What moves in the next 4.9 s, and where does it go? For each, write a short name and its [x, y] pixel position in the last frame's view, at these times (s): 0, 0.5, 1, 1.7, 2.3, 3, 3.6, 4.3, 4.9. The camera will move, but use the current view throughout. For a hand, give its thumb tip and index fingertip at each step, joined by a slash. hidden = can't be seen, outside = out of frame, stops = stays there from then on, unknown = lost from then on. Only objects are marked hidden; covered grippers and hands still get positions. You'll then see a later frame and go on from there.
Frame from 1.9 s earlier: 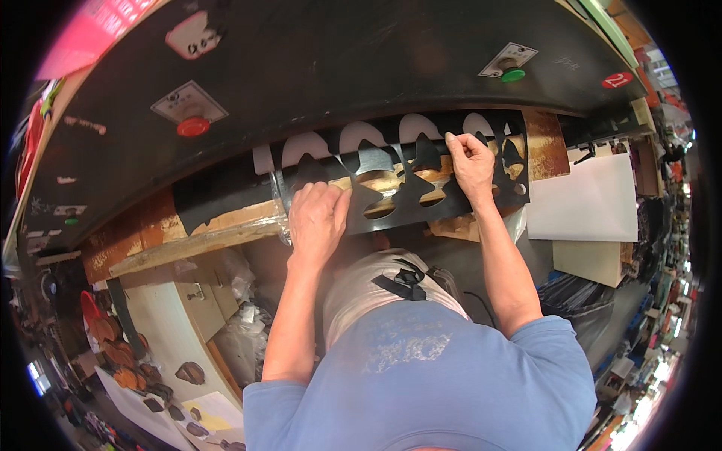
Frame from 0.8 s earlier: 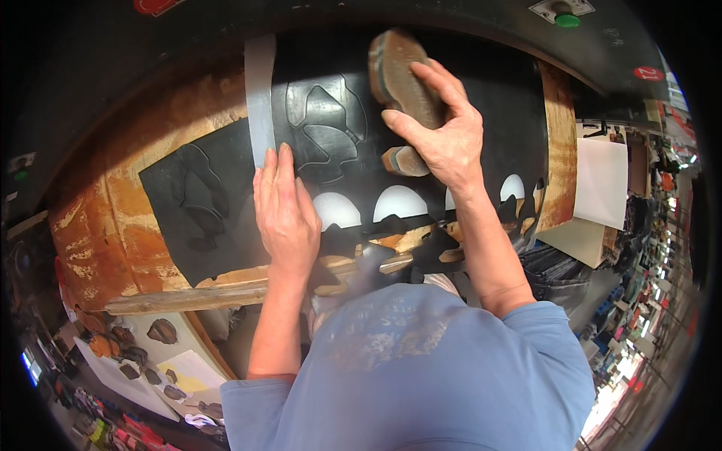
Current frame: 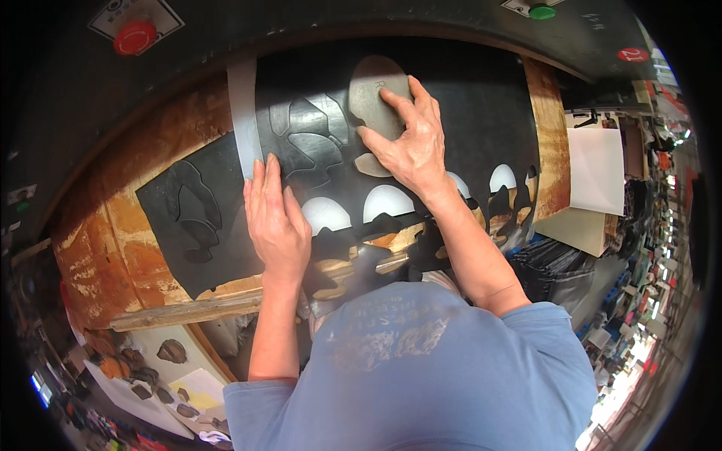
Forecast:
large black rubber sheet: [451, 141] [425, 159] [393, 168] [394, 163] [418, 189] [392, 161] [399, 166] [410, 172] [405, 165]
metal cutting die: [378, 107] [360, 125] [360, 125] [360, 125] [381, 102] [430, 108] [432, 105] hidden hidden
sliding wooden press table: [237, 293] [253, 283] [265, 298] [258, 300] [233, 293] [233, 293] [256, 297] [297, 341] [312, 349]
left hand: [284, 192]/[273, 160] [352, 249]/[352, 249] [353, 234]/[347, 236] [352, 247]/[346, 251] [330, 165]/[324, 132] [320, 176]/[317, 139] [382, 254]/[383, 256] [389, 228]/[379, 234] [392, 225]/[382, 228]
right hand: [365, 133]/[385, 94] [570, 102]/[558, 107] [469, 162]/[468, 167] [463, 162]/[461, 166] [375, 124]/[394, 81] [421, 132]/[436, 95] [442, 134]/[463, 102] [490, 178]/[492, 178] [486, 175]/[485, 172]

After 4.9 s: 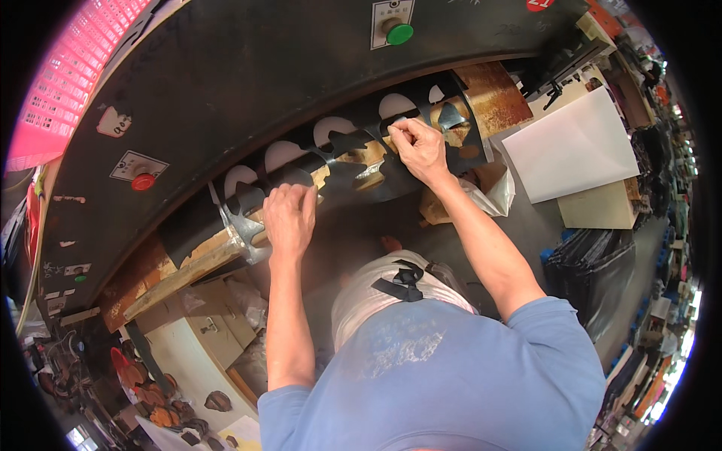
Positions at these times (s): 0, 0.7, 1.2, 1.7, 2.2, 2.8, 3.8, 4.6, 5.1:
large black rubber sheet: [333, 152] [316, 158] [318, 150] [310, 145] [309, 137] [319, 152] [324, 148] [318, 134] [315, 127]
metal cutting die: hidden [309, 97] [353, 82] [331, 87] [333, 78] [331, 100] [331, 100] [364, 64] [366, 77]
sliding wooden press table: [214, 254] [188, 205] [188, 205] [188, 205] [188, 205] [193, 254] [183, 261] [173, 230] [173, 230]
left hand: [312, 190]/[307, 195] [294, 134]/[286, 112] [272, 153]/[263, 129] [268, 154]/[260, 129] [277, 178]/[279, 167] [320, 187]/[310, 201] [326, 190]/[319, 198] unknown
right hand: [392, 130]/[394, 130] [306, 117]/[315, 85] [347, 103]/[358, 77] [333, 112]/[335, 85] [356, 103]/[365, 81] [366, 35]/[370, 33] [385, 131]/[386, 130] [358, 89]/[370, 60] [366, 100]/[373, 71]

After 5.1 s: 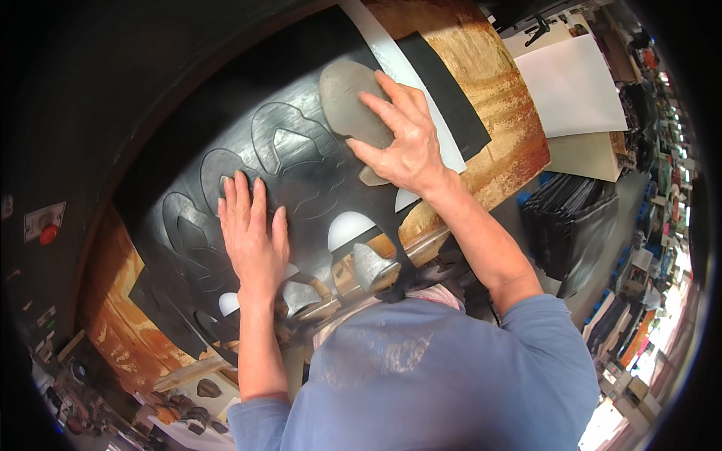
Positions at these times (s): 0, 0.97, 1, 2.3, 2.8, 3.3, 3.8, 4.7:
large black rubber sheet: [288, 180] [281, 168] [281, 168] [291, 224] [298, 228] [290, 239] [299, 287] [298, 253]
metal cutting die: [355, 110] [347, 116] [348, 116] hidden hidden [351, 134] [377, 176] [416, 201]
sliding wooden press table: [192, 366] [192, 366] [192, 366] [193, 373] [206, 382] [201, 373] [233, 399] [233, 399]
left hand: [276, 211]/[259, 180] [264, 226]/[249, 189] [264, 226]/[250, 188] [324, 249]/[318, 255] [324, 238]/[315, 243] [327, 253]/[320, 258] [356, 296]/[349, 291] [368, 305]/[358, 277]
right hand: [356, 142]/[364, 95] [368, 193]/[385, 139] [369, 191]/[385, 138] [405, 142]/[407, 138] [413, 166]/[415, 164] [404, 185]/[407, 185] [374, 209]/[387, 158] [404, 226]/[420, 178]

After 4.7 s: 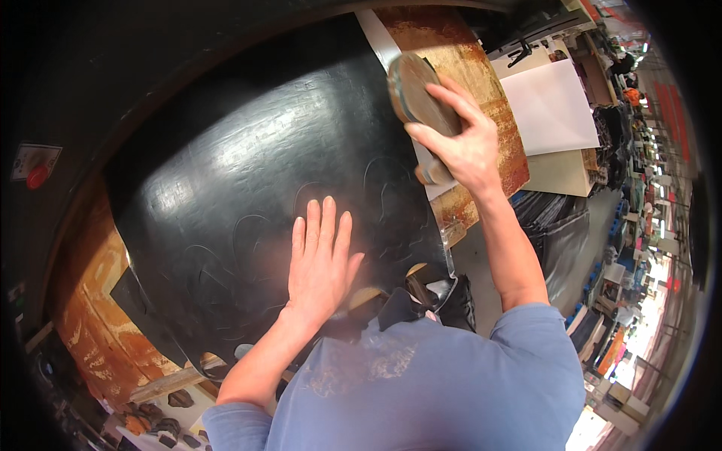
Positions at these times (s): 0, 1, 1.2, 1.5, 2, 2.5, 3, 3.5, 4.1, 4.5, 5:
large black rubber sheet: [276, 180] [288, 181] [288, 181] [281, 229] [302, 248] [305, 253] [293, 217] [296, 109] stops
metal cutting die: [423, 109] [349, 91] [347, 91] [353, 83] stops
sliding wooden press table: [164, 378] [164, 378] [164, 378] [186, 395] [207, 417] [194, 393] [475, 127] [473, 94] [473, 94] [473, 94] [471, 105]
left hand: [354, 258]/[346, 213] [341, 255]/[337, 211] [323, 289]/[319, 262] [319, 294]/[320, 293] [319, 280]/[316, 282] [315, 271]/[310, 278] [318, 260]/[313, 269] [273, 117]/[256, 91] [249, 127]/[229, 106] [239, 132]/[217, 110] [284, 124]/[271, 91]
right hand: [409, 135]/[426, 91] [361, 153]/[369, 81] [359, 149]/[379, 85] [386, 113]/[400, 89] [427, 171]/[427, 171] [412, 181]/[414, 181] [422, 171]/[425, 177] [404, 187]/[406, 178] [549, 86]/[548, 77] [542, 75]/[542, 66] [501, 104]/[501, 98]

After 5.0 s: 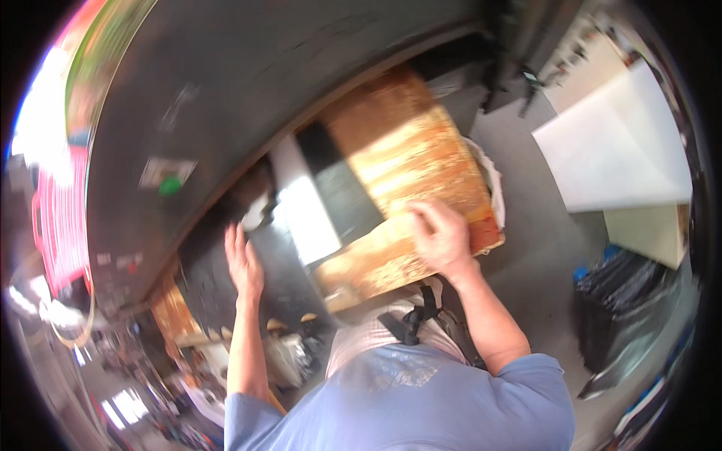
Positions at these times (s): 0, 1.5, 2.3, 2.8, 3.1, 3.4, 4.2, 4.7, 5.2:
large black rubber sheet: [259, 282] [259, 282] [259, 282] [259, 282] [259, 282] [259, 282] [226, 272] [247, 272] [256, 265]
metal cutting die: [257, 201] [251, 192] [240, 199] [245, 192] [244, 190] [243, 189] hidden hidden hidden
sliding wooden press table: [389, 214] [176, 317] [176, 317] [176, 317] [176, 317] [176, 317] [174, 319] [194, 316] [197, 329]
left hand: [247, 245]/[239, 225] [226, 233]/[215, 215] [242, 247]/[229, 224] [245, 240]/[233, 218] [246, 239]/[231, 217] [246, 234]/[232, 213] [261, 281]/[258, 286] [271, 268]/[269, 269] [281, 285]/[278, 286]
right hand: [414, 213]/[412, 206] [238, 211]/[228, 182] [254, 201]/[240, 181] [260, 196]/[247, 178] [260, 194]/[250, 178] [260, 189]/[246, 171] [249, 202]/[253, 196] [343, 199]/[355, 194] [361, 216]/[373, 210]

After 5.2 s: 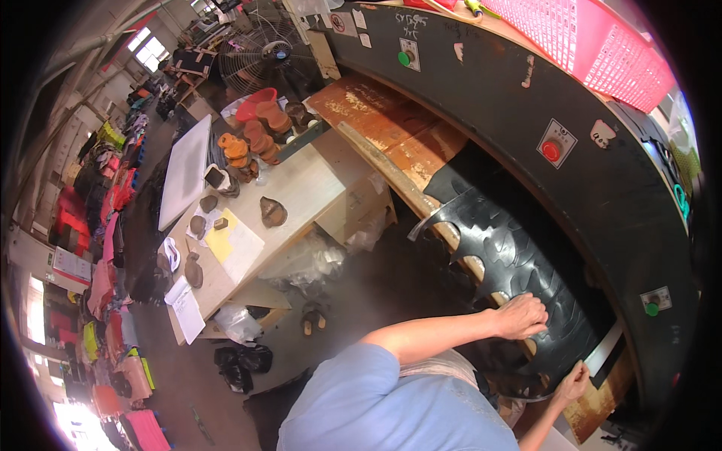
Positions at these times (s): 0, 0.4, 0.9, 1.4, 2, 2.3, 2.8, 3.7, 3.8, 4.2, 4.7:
large black rubber sheet: [525, 276] [524, 294] stops
metal cutting die: hidden [576, 306] [573, 311] [613, 378] hidden hidden hidden [636, 353] stops
sliding wooden press table: [429, 203] [389, 215] stops
black rubber cut-out piece: hidden hidden hidden [603, 334] [603, 334] [603, 334] [622, 316] [650, 279] [650, 279] [651, 281] [656, 282]
left hand: [540, 331]/[534, 325] [544, 333]/[536, 330] [541, 296]/[555, 285] [557, 282]/[568, 269] [570, 322]/[581, 304] [580, 327]/[590, 305] [586, 304]/[593, 293] [629, 269]/[628, 270] [627, 274]/[628, 271] [625, 277]/[629, 272] [625, 285]/[629, 283]
right hand: [579, 364]/[577, 367] [592, 342]/[602, 338] [564, 308]/[591, 296] [609, 370]/[624, 371] [603, 332]/[612, 332] [619, 334]/[615, 334] [627, 322]/[625, 316] [641, 285]/[635, 279] [643, 288]/[639, 288] [632, 305]/[632, 310] [637, 309]/[632, 310]

